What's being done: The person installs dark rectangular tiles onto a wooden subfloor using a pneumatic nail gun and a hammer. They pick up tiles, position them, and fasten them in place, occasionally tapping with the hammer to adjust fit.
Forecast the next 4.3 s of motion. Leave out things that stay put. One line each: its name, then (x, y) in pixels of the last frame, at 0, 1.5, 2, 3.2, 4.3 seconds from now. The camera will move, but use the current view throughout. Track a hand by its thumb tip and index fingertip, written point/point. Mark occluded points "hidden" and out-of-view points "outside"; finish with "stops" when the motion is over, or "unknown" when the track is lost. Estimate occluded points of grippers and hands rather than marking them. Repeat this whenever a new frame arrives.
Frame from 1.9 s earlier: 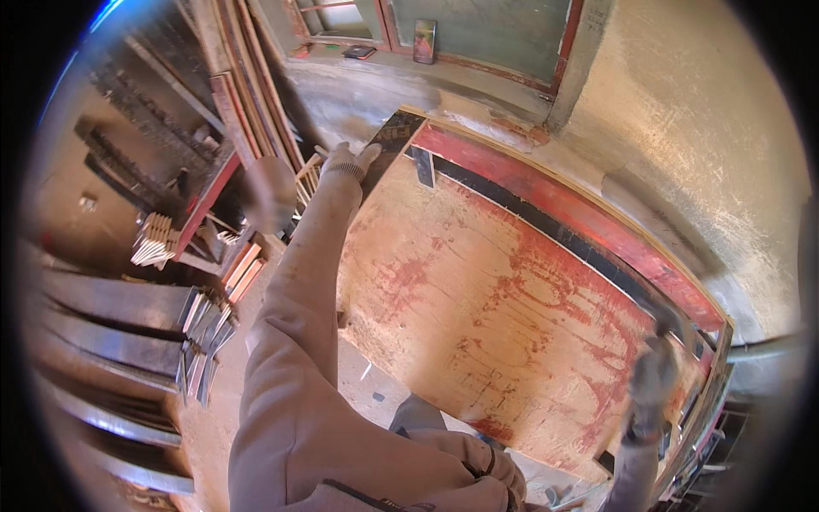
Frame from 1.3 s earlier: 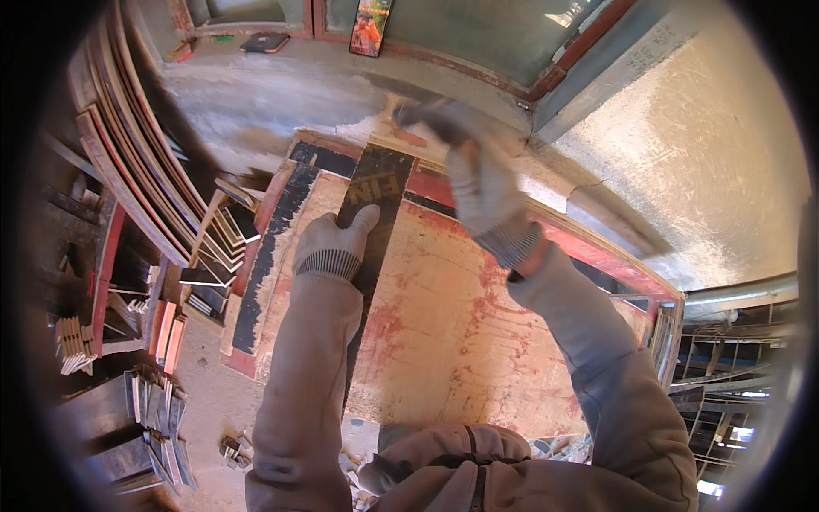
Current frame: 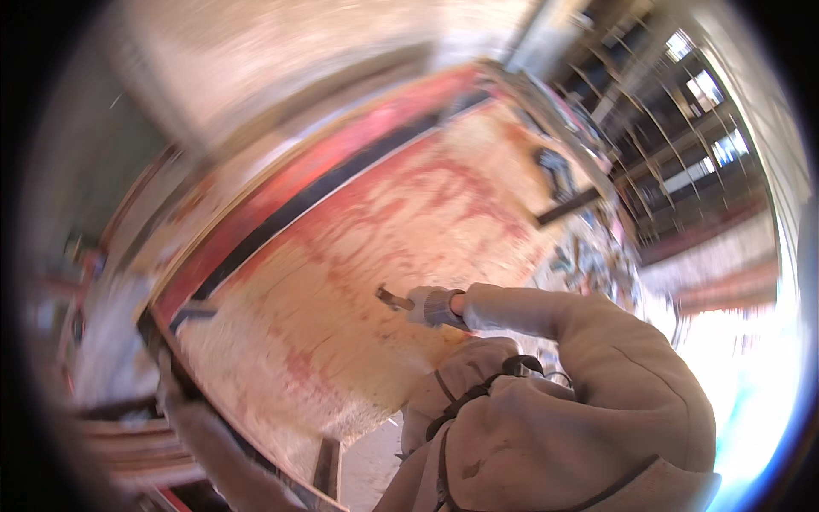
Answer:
claw hammer: (399, 302) (507, 166) (507, 166) (507, 166) hidden
large wooden frame with legs: (314, 173) (485, 326) (480, 344) (498, 283) (278, 371)
left hand: (156, 343)/(145, 341) (353, 490)/(333, 459) (354, 439)/(351, 418) (508, 290)/(490, 287) outside
right hand: (414, 316)/(410, 307) (587, 224)/(582, 212) (555, 273)/(543, 276) (556, 214)/(555, 226) (368, 476)/(366, 475)

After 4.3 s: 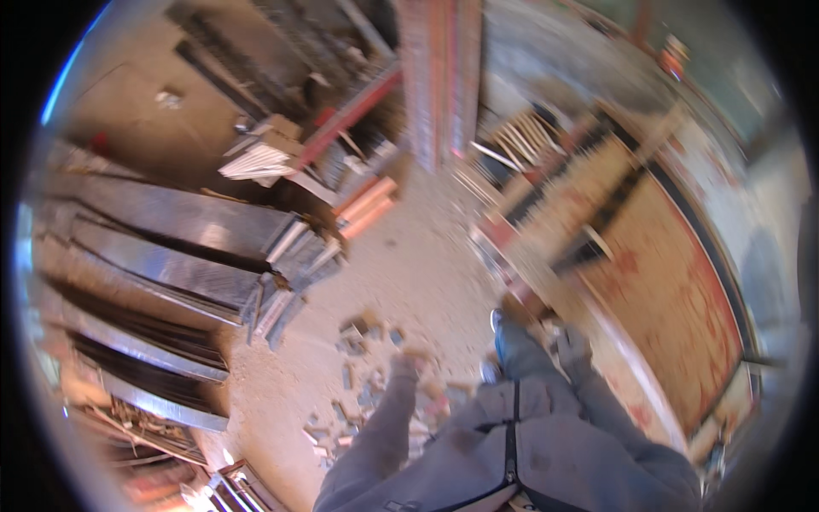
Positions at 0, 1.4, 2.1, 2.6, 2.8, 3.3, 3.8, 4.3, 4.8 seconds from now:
long dark plywood strip with yellow lettering: hidden (212, 47) (607, 136) (568, 258) (591, 307) (576, 239) hidden hidden hidden
long dark plywood strip: hidden hidden hidden hidden hidden hidden (230, 52) (219, 54) outside
left hand: (416, 370)/(414, 359) (236, 57)/(230, 62) (360, 109)/(386, 82) (439, 94)/(451, 87) (485, 81)/(497, 71) (478, 97)/(482, 109) (305, 80)/(301, 86) (264, 70)/(250, 81) (308, 18)/(299, 15)
right hand: (561, 330)/(555, 327) (408, 140)/(421, 136) (445, 81)/(440, 84) (600, 213)/(582, 196) (629, 218)/(618, 203) (517, 127)/(518, 126) (523, 139)/(530, 145) (449, 122)/(462, 127) (375, 77)/(392, 66)

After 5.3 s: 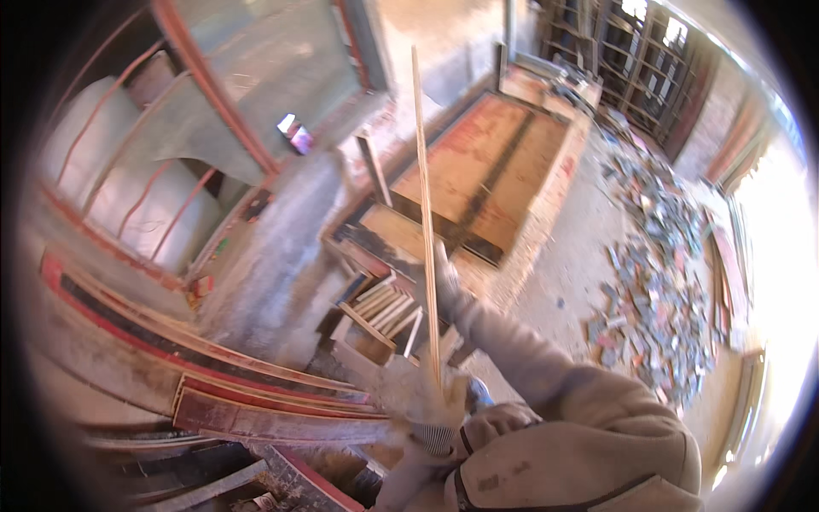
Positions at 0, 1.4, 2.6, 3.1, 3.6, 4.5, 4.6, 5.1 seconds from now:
long dark plywood strip: (427, 230) (395, 182) (412, 196) (503, 199) hidden hidden hidden hidden
left hand: (463, 374)/(435, 341) (390, 196)/(357, 171) (365, 271)/(361, 264) (450, 259)/(451, 266) (533, 332)/(520, 342) (666, 362)/(669, 365) (674, 374)/(677, 378) (696, 375)/(696, 377)
right hand: (427, 251)/(418, 271) (443, 203)/(447, 199) (528, 435)/(528, 442) (506, 484)/(503, 488) (594, 461)/(583, 464) (666, 430)/(661, 434) (676, 421)/(672, 425) (679, 386)/(682, 386)

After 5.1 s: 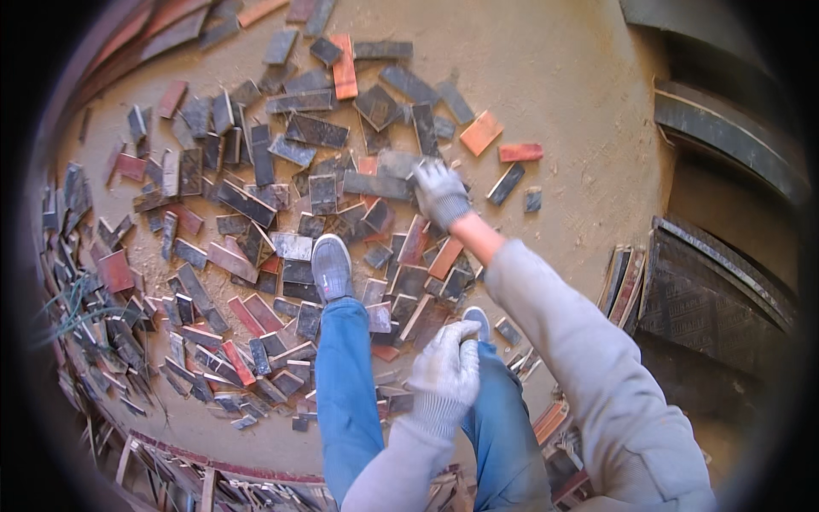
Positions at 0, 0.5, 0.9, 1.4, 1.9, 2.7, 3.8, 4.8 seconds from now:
bunch of small plywood offcuts: (401, 166) (467, 131) (472, 114) (327, 151) (327, 117) (400, 364) outside hidden
left hand: (466, 342)/(468, 326) (431, 308)/(426, 291) (422, 292)/(413, 273) (413, 289)/(406, 274) (389, 272)/(380, 259) outside outside (190, 508)/(191, 506)
right hand: (421, 188)/(418, 170) (453, 122)/(468, 122) (447, 112)/(463, 107) (314, 152)/(320, 122) (303, 126)/(300, 99) outside/(312, 503) outside (141, 384)/(146, 366)

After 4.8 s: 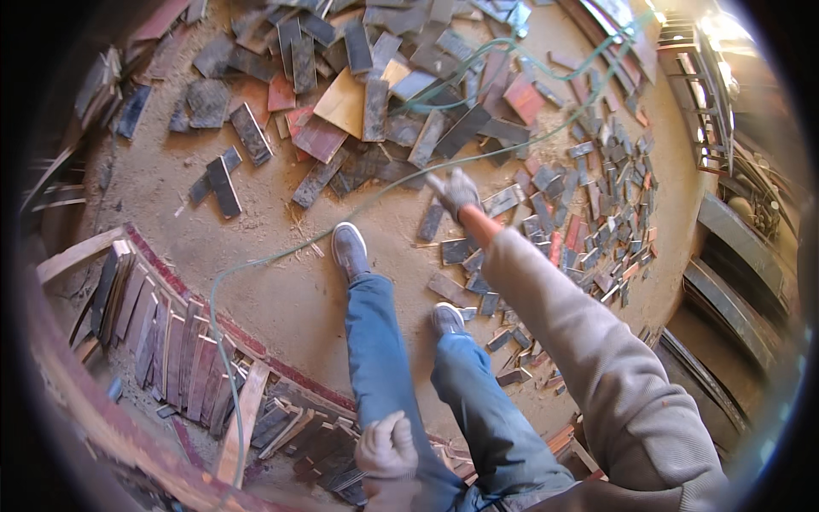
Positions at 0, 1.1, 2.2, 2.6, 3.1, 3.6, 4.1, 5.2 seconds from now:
dusty grey rectangular plywood tile: (427, 138) (375, 222) outside outside stops
dark rectangular plywood tile with lettering: hidden (364, 231) outside stops
left hand: (402, 423)/(396, 420) (388, 407)/(375, 401) outside outside outside outside outside outside
right hand: (426, 182)/(452, 176) (374, 251)/(386, 254) outside outside outside outside outside outside

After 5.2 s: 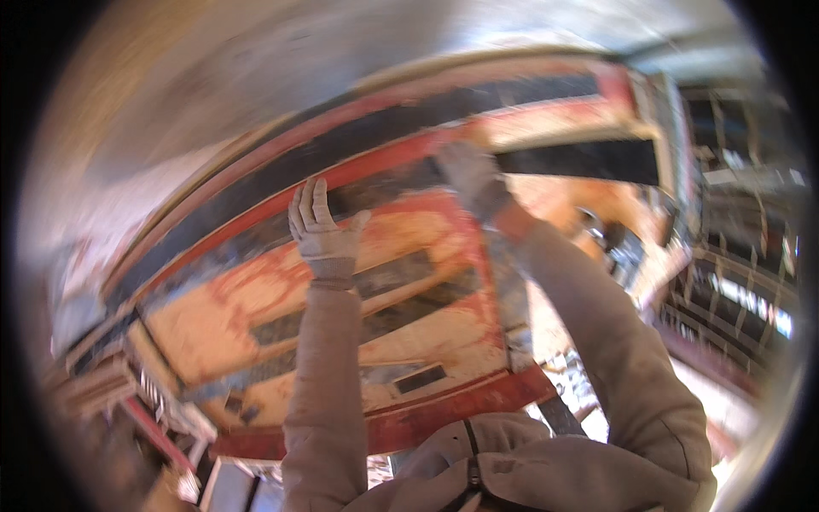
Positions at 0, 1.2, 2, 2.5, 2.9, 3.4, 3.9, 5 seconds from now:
long dark plywood strip: (294, 224) (351, 208) stops
dusty grey rectangular plywood tile: (394, 274) (394, 274) (394, 274) (394, 274) (394, 274) (395, 253) (456, 169) (453, 165)
small dark plywood block: (431, 172) (470, 173) (462, 172) (462, 172) (462, 172) (469, 172) hidden hidden
left hand: (357, 215)/(317, 189) (450, 183)/(449, 146) (448, 182)/(446, 143) (448, 181)/(449, 148) (447, 183)/(444, 145) (389, 274)/(383, 236) (440, 192)/(446, 163) (450, 173)/(439, 149)
right hand: (455, 174)/(444, 152) (464, 213)/(503, 183) (462, 218)/(498, 183) (463, 214)/(497, 186) (461, 216)/(497, 185) (464, 214)/(495, 185) (461, 218)/(495, 188) (585, 275)/(616, 271)

